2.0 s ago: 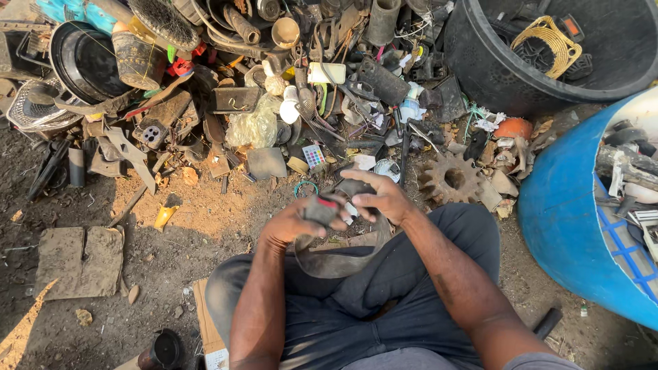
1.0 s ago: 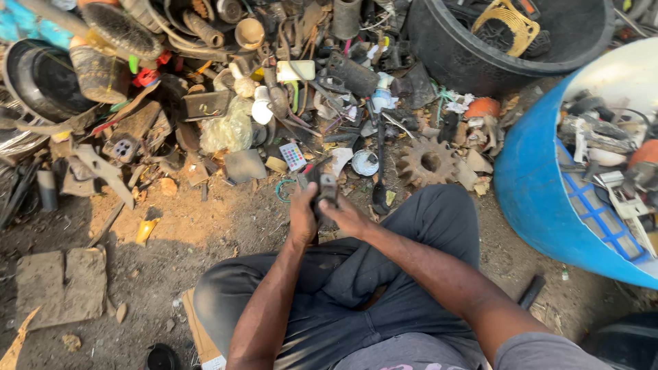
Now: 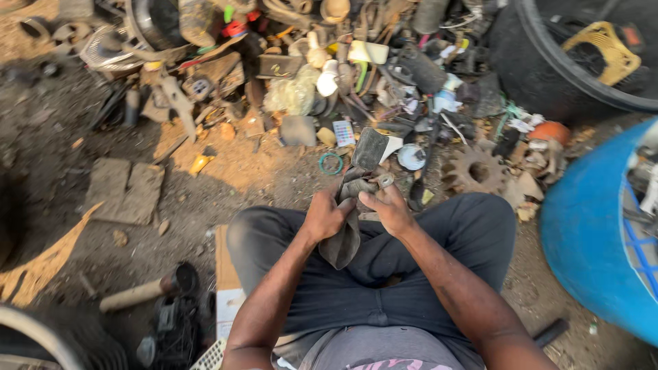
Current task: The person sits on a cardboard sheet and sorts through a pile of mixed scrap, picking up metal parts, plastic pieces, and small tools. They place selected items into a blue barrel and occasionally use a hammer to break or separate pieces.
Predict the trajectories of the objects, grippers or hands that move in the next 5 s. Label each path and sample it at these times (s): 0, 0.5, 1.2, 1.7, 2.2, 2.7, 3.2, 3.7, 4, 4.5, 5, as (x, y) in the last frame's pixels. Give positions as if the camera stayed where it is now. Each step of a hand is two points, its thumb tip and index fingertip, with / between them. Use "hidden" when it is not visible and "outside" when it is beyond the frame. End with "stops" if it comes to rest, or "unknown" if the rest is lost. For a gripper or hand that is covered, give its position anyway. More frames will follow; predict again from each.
dark rubber strap with red mark: (350, 206) (150, 321) (120, 294) (113, 286) stops
red plastic ring: (352, 173) (352, 173) (352, 173) (352, 173) (352, 173) (348, 174) (340, 164) (324, 162) (329, 161) stops
dark grey oblong scrap part: hidden hidden hidden hidden hidden hidden (394, 85) (396, 85) (380, 108) (488, 115) hidden
white keypad handset: (210, 358) (210, 358) (210, 358) outside (152, 365) (163, 289) stops
black plastic lattice chassis: (177, 327) (177, 327) (177, 327) (177, 327) (157, 262) stops
left hand: (354, 201)/(354, 177) (173, 362)/(135, 344) (144, 298)/(112, 299) (228, 359)/(191, 349) (192, 299)/(178, 309) (317, 145)/(311, 140) (339, 158)/(339, 161) (330, 159)/(324, 165) (336, 160)/(328, 164) (332, 150)/(337, 149) (326, 153)/(332, 153)
right hand: (362, 196)/(363, 170) (365, 205)/(362, 184) (364, 210)/(360, 193) (360, 211)/(356, 194) (390, 201)/(385, 183) (349, 174)/(351, 170) (339, 169)/(332, 161) (393, 72)/(402, 72) (386, 130)/(394, 125) (512, 148)/(499, 135) (354, 199)/(359, 186)

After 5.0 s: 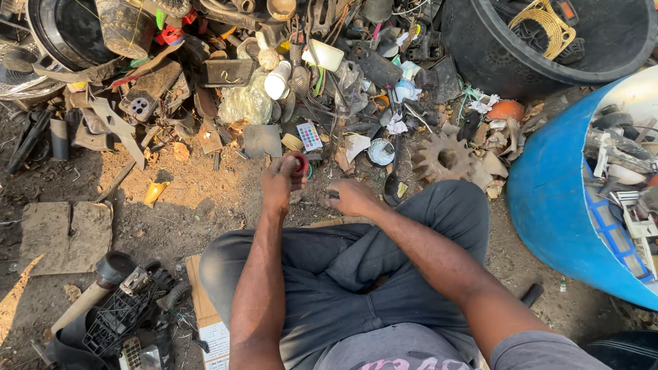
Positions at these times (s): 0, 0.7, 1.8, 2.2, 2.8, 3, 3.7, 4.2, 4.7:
red plastic ring: (297, 163) (282, 159) (280, 169) (292, 161) (289, 162) (293, 164) (315, 166) (422, 133) hidden
long dark rod: hidden hidden (322, 108) (364, 168) (467, 48) (493, 51) (537, 14) stops
left hand: (292, 159)/(298, 158) (279, 154)/(283, 154) (276, 164)/(281, 162) (288, 154)/(294, 152) (281, 158)/(284, 153) (285, 158)/(289, 156) (304, 158)/(313, 152) (292, 165)/(288, 162) (281, 158)/(276, 159)
right hand: (328, 201)/(331, 187) (327, 113)/(325, 112) (335, 119)/(338, 125) (384, 223)/(376, 228) (434, 110)/(426, 107) (438, 130)/(428, 125) (316, 166)/(316, 163) (427, 133)/(423, 131) (581, 68)/(584, 60)

